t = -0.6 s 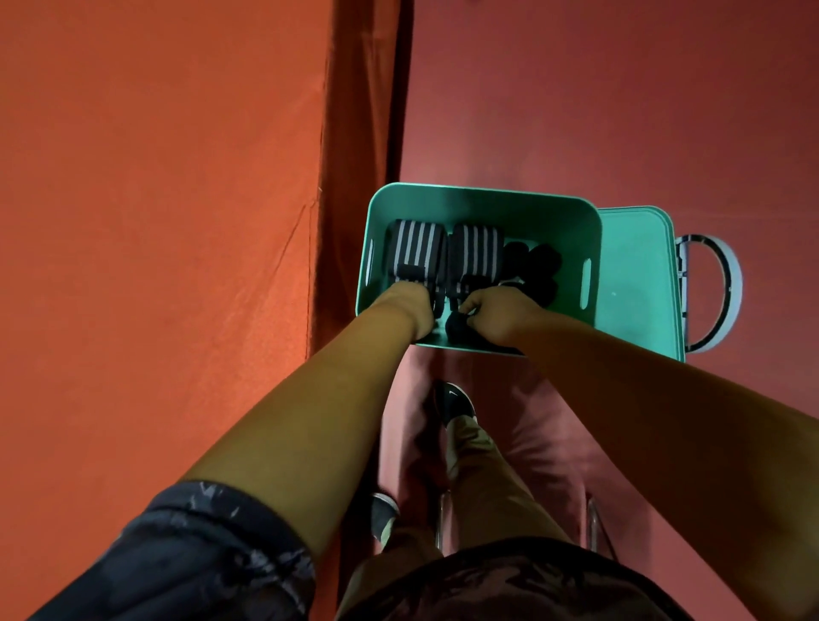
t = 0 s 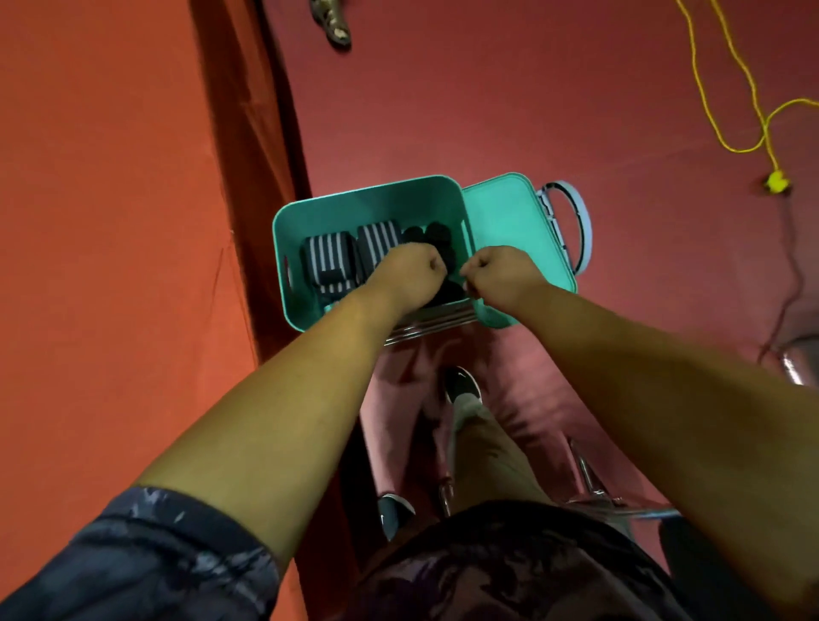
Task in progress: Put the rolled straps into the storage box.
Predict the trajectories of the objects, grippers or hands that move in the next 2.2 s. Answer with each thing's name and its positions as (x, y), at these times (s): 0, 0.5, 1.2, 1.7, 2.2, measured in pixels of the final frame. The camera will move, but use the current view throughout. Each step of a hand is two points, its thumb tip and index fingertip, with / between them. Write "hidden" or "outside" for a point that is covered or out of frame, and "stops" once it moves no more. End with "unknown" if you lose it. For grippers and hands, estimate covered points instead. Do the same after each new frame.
teal plastic box lid: (514, 238) (511, 248) (507, 249) (439, 158) (367, 209)
left hand: (434, 267)/(433, 279) (514, 211)/(518, 218) (509, 197)/(508, 212) (420, 146)/(408, 181) (267, 248)/(280, 266)
right hand: (473, 276)/(465, 284) (547, 249)/(546, 246) (535, 251)/(540, 250) (481, 193)/(485, 195) (380, 250)/(373, 239)

